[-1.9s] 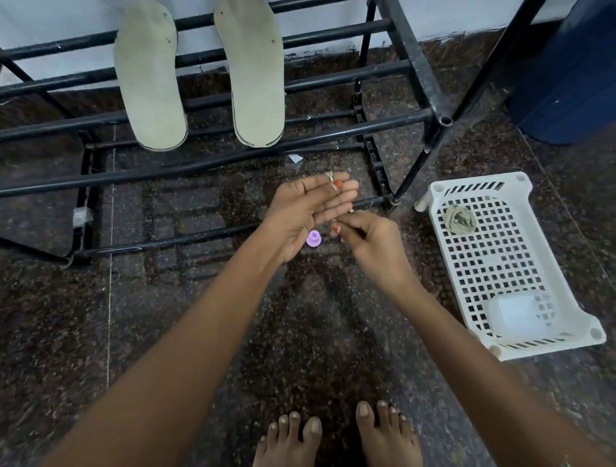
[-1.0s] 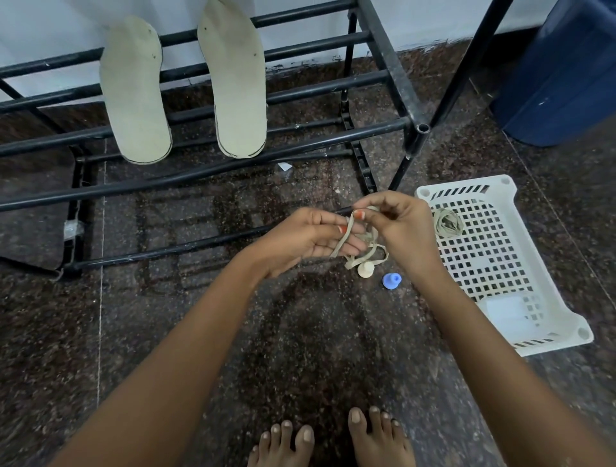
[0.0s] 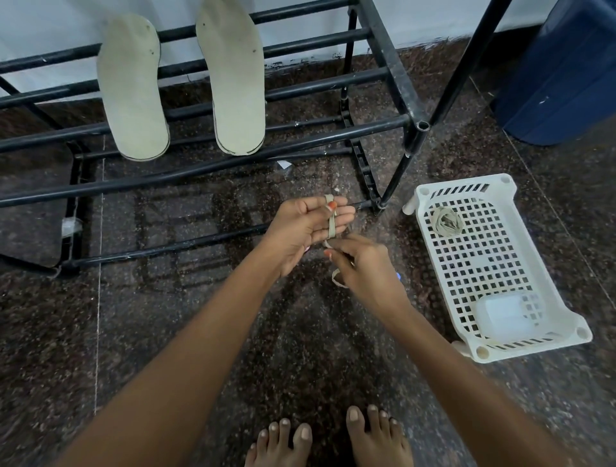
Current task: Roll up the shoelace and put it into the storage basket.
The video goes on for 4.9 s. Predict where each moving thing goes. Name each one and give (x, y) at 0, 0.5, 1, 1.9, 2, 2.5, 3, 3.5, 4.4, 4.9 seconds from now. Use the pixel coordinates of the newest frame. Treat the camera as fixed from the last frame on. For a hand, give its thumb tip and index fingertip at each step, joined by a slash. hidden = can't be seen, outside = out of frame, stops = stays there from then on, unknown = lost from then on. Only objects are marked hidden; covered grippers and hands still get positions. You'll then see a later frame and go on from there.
beige shoelace: (332, 226) (341, 246) (341, 242) (333, 241) (332, 245) (336, 244) (334, 220) (334, 239) (335, 231) (327, 219)
left hand: (334, 208)/(348, 206) (339, 237)/(352, 241) (346, 220)/(363, 225) (338, 226)/(346, 243) (339, 230)/(352, 244) (349, 228)/(365, 235) (335, 204)/(352, 200) (332, 226)/(345, 231) (337, 208)/(358, 215) (327, 207)/(343, 203)
right hand: (330, 251)/(323, 242) (347, 226)/(341, 223) (351, 217)/(346, 210) (345, 233)/(338, 227) (352, 226)/(342, 222) (355, 220)/(347, 212) (335, 244)/(329, 254) (334, 245)/(329, 238) (348, 228)/(339, 222) (333, 247)/(329, 242)

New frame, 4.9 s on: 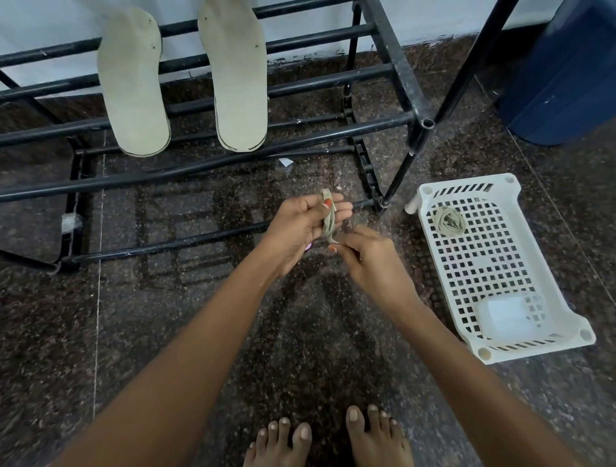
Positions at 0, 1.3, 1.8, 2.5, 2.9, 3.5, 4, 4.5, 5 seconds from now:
beige shoelace: (329, 218) (330, 212) (337, 240) (332, 209) (330, 221) (335, 236) (345, 242) (349, 242) (343, 234)
left hand: (330, 205)/(346, 201) (330, 198)/(346, 191) (345, 220)/(363, 234) (325, 188)/(349, 187) (333, 205)/(348, 209) (340, 197)/(349, 232) (353, 239)/(352, 226) (354, 237)/(364, 216) (346, 223)/(348, 218)
right hand: (334, 245)/(330, 240) (331, 244)/(325, 234) (351, 219)/(344, 213) (338, 234)/(329, 228) (337, 241)/(328, 232) (337, 241)/(334, 233) (352, 223)/(345, 209) (360, 226)/(354, 222) (346, 231)/(346, 218)

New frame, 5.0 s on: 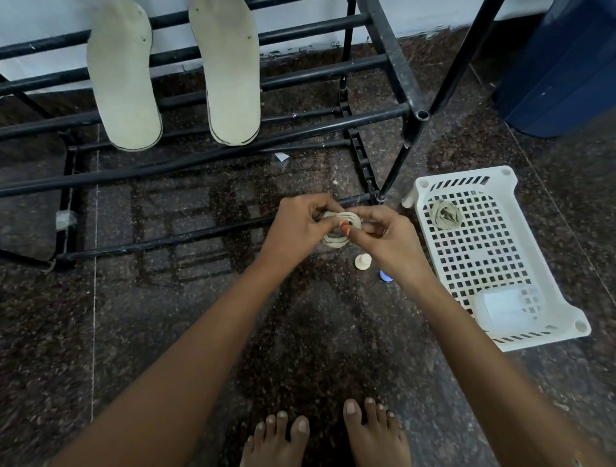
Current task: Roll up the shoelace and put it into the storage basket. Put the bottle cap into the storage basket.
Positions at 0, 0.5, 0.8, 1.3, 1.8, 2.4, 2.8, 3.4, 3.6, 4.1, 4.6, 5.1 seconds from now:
beige shoelace: (339, 228) (338, 226) (339, 227) (356, 231) (377, 227) (453, 219) (486, 213) stops
blue bottle cap: (385, 276) (385, 276) (385, 276) (385, 276) (385, 276) (385, 276) (385, 276) (385, 276) (385, 276) (385, 276) (392, 272) (404, 263)
left hand: (341, 217)/(343, 212) (338, 211)/(337, 212) (340, 212)/(336, 211) (359, 236)/(355, 218) (381, 226)/(377, 207) (439, 218)/(438, 213) (471, 205)/(471, 201) (465, 208)/(471, 204) (462, 205)/(469, 194) (424, 209)/(437, 202) (380, 272)/(390, 276) (391, 261)/(401, 265)
right hand: (341, 225)/(341, 212) (348, 226)/(343, 210) (347, 227)/(348, 199) (365, 220)/(365, 215) (392, 219)/(389, 211) (461, 220)/(466, 215) (494, 214)/(498, 213) (497, 211)/(496, 213) (506, 207)/(505, 211) (453, 210)/(449, 209) (397, 278)/(394, 266) (408, 267)/(402, 255)

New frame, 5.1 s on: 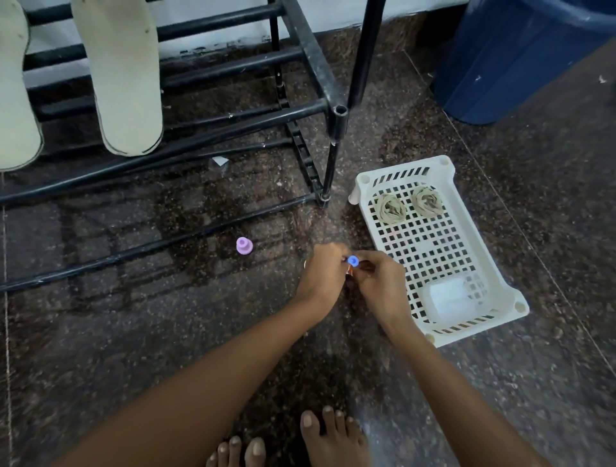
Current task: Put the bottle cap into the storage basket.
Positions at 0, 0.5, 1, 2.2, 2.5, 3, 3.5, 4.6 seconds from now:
blue bottle cap: (353, 262) (406, 236) (404, 238) stops
cream bottle cap: (305, 264) (305, 264) (305, 264) (320, 258) (356, 235) (431, 221) (438, 226) (433, 229)
left hand: (339, 261)/(349, 265) (387, 236)/(402, 232) (382, 238)/(395, 236) (308, 264)/(317, 255) (340, 239)/(351, 228) (414, 219)/(422, 216) (425, 221)/(427, 223) (244, 237)/(257, 228)
right hand: (356, 266)/(350, 254) (406, 239)/(401, 227) (405, 243)/(402, 233) (323, 263)/(319, 254) (357, 242)/(353, 228) (430, 225)/(430, 210) (438, 231)/(435, 219) (290, 251)/(288, 241)

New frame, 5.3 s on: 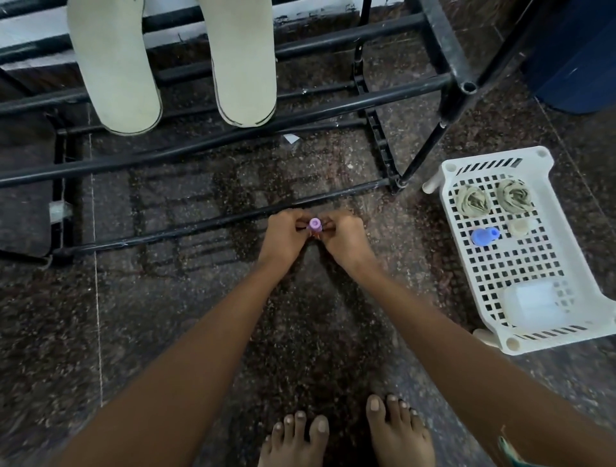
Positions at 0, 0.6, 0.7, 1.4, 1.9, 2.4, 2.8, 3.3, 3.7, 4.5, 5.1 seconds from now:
purple bottle cap: (315, 225) (390, 212) (418, 214) (531, 257) (526, 260) stops
white plastic storage basket: (521, 248) (521, 248) (521, 248) (521, 248) (521, 248) (521, 248) (520, 250) (513, 250) (499, 209) (484, 153) (467, 107)
left hand: (307, 230)/(312, 221) (379, 215)/(391, 207) (401, 217)/(416, 212) (519, 247)/(516, 252) (508, 254)/(520, 254) (499, 242)/(513, 234) (475, 237)/(493, 229) (469, 270)/(458, 257) (454, 228)/(451, 221) (448, 209)/(440, 211) (443, 164)/(441, 169)
right hand: (319, 233)/(316, 224) (390, 217)/(386, 206) (417, 220)/(413, 207) (533, 260)/(525, 248) (521, 259)/(514, 256) (545, 253)/(546, 236) (575, 258)/(583, 243) (589, 282)/(585, 270) (568, 239)/(566, 232) (544, 206)/(549, 211) (523, 160)/(524, 162)

